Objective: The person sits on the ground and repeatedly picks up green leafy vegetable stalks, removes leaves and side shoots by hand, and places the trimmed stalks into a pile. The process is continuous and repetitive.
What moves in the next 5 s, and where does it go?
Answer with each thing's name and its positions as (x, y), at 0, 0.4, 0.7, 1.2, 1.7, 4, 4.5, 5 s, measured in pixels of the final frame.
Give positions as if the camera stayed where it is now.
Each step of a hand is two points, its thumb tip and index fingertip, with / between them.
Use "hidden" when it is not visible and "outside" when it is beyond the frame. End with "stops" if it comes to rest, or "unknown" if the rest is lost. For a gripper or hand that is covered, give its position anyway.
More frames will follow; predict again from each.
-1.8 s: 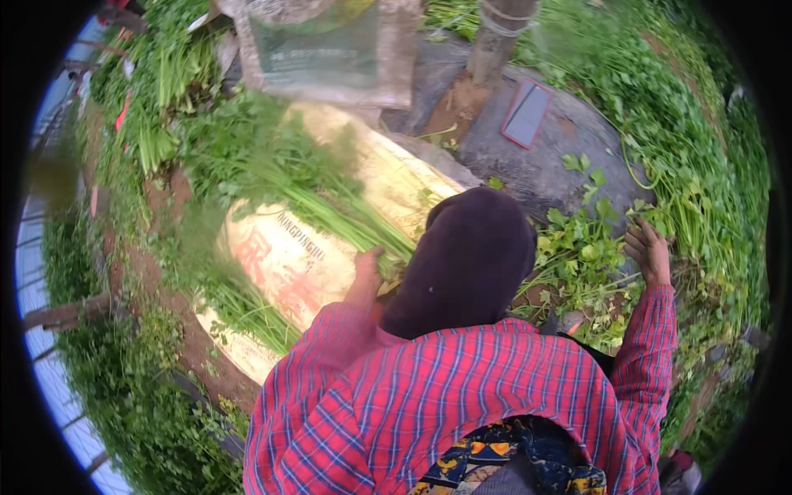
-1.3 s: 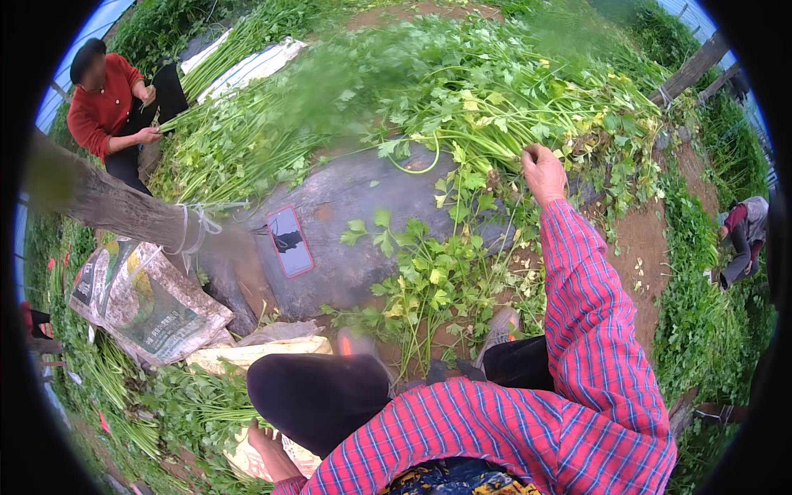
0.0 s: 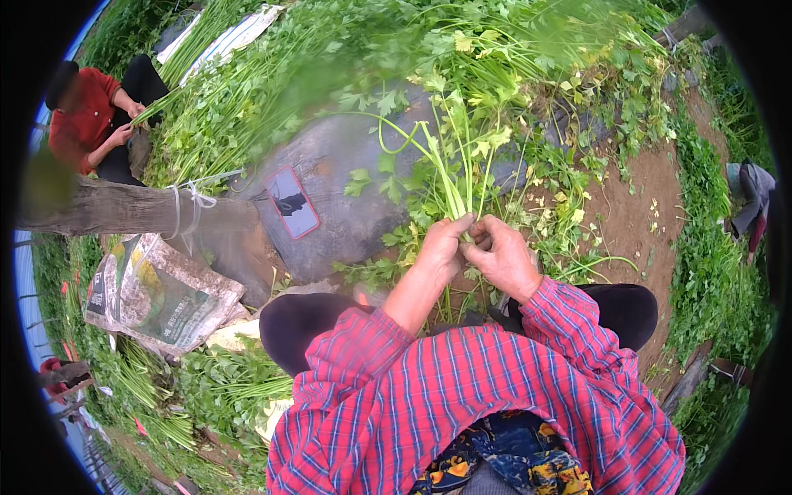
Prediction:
celery plant with a curled stalk: (450, 167) (452, 172) (450, 166) (455, 170) (460, 169) outside (343, 466) hidden
thin celery side stalk: (486, 167) (491, 170) (534, 171) hidden hidden hidden hidden hidden
left hand: (470, 212)/(477, 215) (459, 225)/(464, 224) (453, 223)/(457, 224) (459, 225)/(463, 227) (458, 229)/(461, 230) outside (408, 462)/(399, 464) (323, 437)/(320, 439)
right hand: (471, 241)/(480, 234) (482, 219)/(474, 223) (515, 210)/(510, 213) (479, 224)/(474, 226) (477, 220)/(476, 216) (68, 279)/(76, 282) (270, 200)/(278, 191) (459, 127)/(458, 120)

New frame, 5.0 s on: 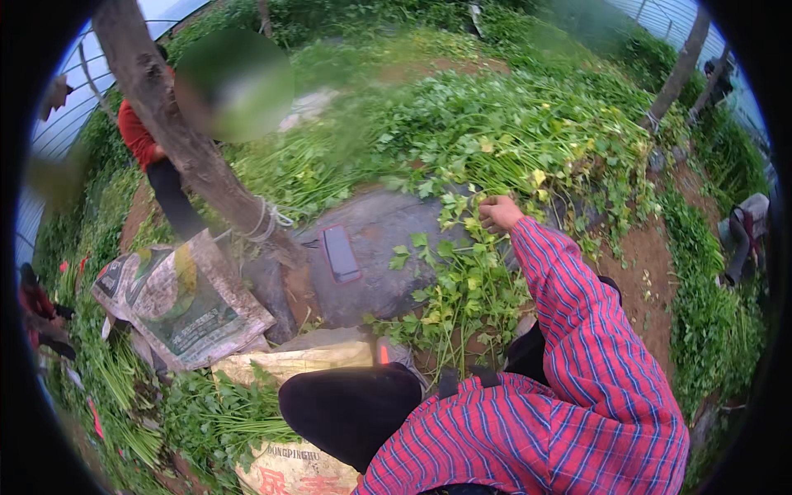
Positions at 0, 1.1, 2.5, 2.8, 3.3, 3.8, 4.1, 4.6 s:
leafy celery plant: hidden (486, 198) (467, 192) (462, 193) (427, 259) (211, 435) (289, 428) hidden
left hand: (311, 492)/outside (476, 256)/(480, 263) (462, 237)/(464, 237) (453, 248)/(451, 247) (379, 357)/(378, 336) (286, 452)/(287, 447) (357, 421)/(361, 418) (278, 421)/(280, 426)
right hand: (480, 211)/(479, 207) (495, 261)/(495, 254) (588, 260)/(599, 243) (467, 299)/(453, 301) (468, 204)/(440, 219) (240, 215)/(214, 190) (433, 237)/(431, 233) (537, 197)/(537, 195)

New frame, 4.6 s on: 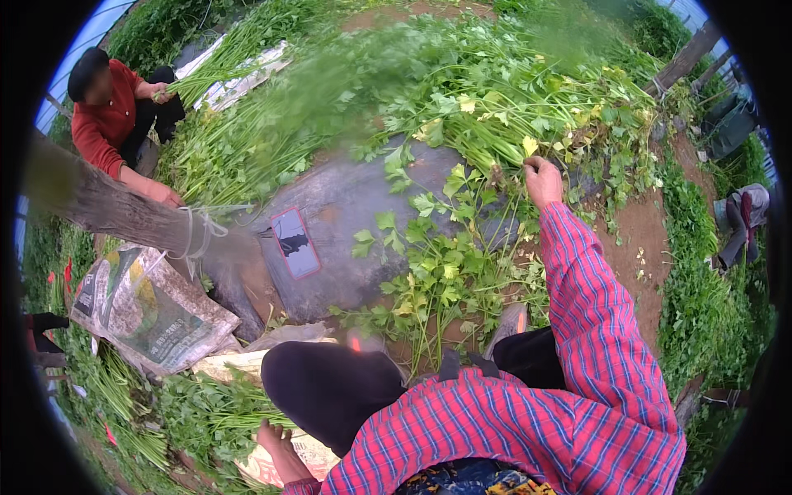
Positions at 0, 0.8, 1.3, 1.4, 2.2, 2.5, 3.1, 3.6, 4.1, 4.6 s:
leafy celery plant: hidden (447, 195) (431, 212) (432, 213) (441, 201) (439, 205) (279, 325) (216, 434) (277, 416) hidden
left hand: (261, 418)/(265, 420) (453, 258)/(460, 265) (445, 273)/(448, 277) (445, 273)/(450, 277) (438, 300)/(443, 300) (418, 279)/(422, 290) (266, 493)/(239, 473) (299, 429)/(303, 427) (322, 412)/(330, 423) (255, 400)/(259, 404)
right hand: (528, 167)/(528, 163) (469, 259)/(474, 259) (454, 295)/(455, 296) (456, 297)/(458, 295) (454, 276)/(460, 258) (452, 287)/(441, 288) (351, 159)/(325, 173) (176, 272)/(174, 246) (441, 228)/(440, 226) (488, 169)/(498, 169)

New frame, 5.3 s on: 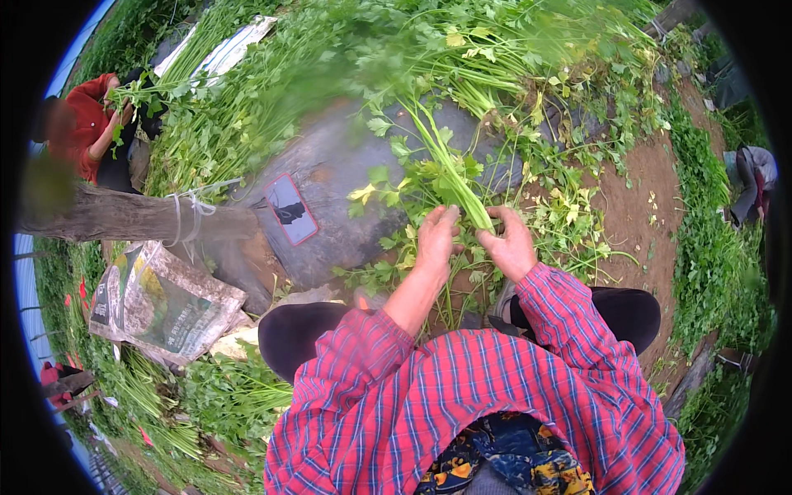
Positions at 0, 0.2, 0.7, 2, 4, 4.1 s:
leafy celery plant: (443, 161) (434, 162) (427, 171) (420, 163) (352, 468) (351, 468)
thin celery side stalk: hidden (469, 190) (496, 185) (490, 159) hidden hidden
left hand: (450, 205)/(449, 208) (458, 215)/(467, 220) (432, 227)/(442, 230) (437, 215)/(440, 215) (404, 454)/(408, 462) (403, 454)/(407, 461)
right hand: (483, 230)/(492, 210) (460, 252)/(468, 219) (524, 229)/(529, 209) (441, 259)/(433, 244) (341, 135)/(346, 133) (338, 140)/(344, 137)

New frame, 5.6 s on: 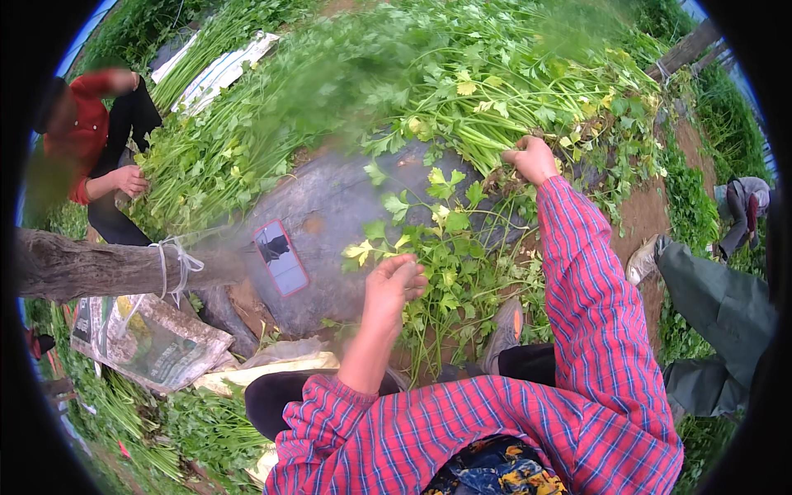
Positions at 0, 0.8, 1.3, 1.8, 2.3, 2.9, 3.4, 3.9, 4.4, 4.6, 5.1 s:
leafy celery plant: (470, 127) (442, 224) (440, 224) (423, 215) (454, 245) (372, 281) (207, 442) (285, 424) hidden hidden hidden
thin celery side stalk: hidden hidden (495, 241) (527, 253) hidden hidden hidden hidden hidden hidden hidden
left hand: (412, 263)/(414, 258) (467, 284)/(468, 289) (461, 291)/(467, 286) (449, 289)/(449, 285) (493, 367)/(496, 344) (338, 439)/(329, 426) (270, 457)/(277, 455) (328, 419)/(336, 422) (318, 409)/(325, 409) (288, 416)/(301, 425) (227, 332)/(233, 324)
right hand: (507, 157)/(518, 154) (480, 326)/(476, 326) (478, 287)/(470, 280) (511, 304)/(509, 298) (492, 247)/(467, 250) (385, 227)/(364, 237) (140, 308)/(118, 237) (435, 215)/(433, 211) (477, 242)/(476, 235) (517, 198)/(517, 191) (522, 128)/(531, 137)

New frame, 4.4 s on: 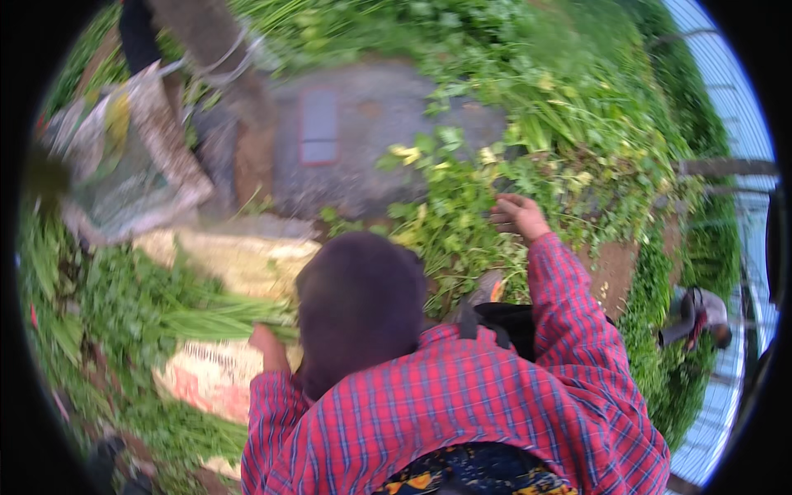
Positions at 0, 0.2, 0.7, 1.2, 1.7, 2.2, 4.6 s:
leafy celery plant: hidden hidden (539, 112) (511, 146) (472, 166) (472, 166) (156, 316)
left hand: (257, 317)/(263, 320) (224, 313)/(230, 330) (325, 112)/(336, 110) (475, 197)/(471, 206) (465, 230)/(463, 224) (465, 226)/(461, 221) (238, 345)/(243, 339)
right hand: (500, 201)/(497, 198) (542, 185)/(542, 181) (565, 138)/(567, 149) (524, 203)/(524, 208) (468, 239)/(466, 244) (464, 244)/(461, 249) outside

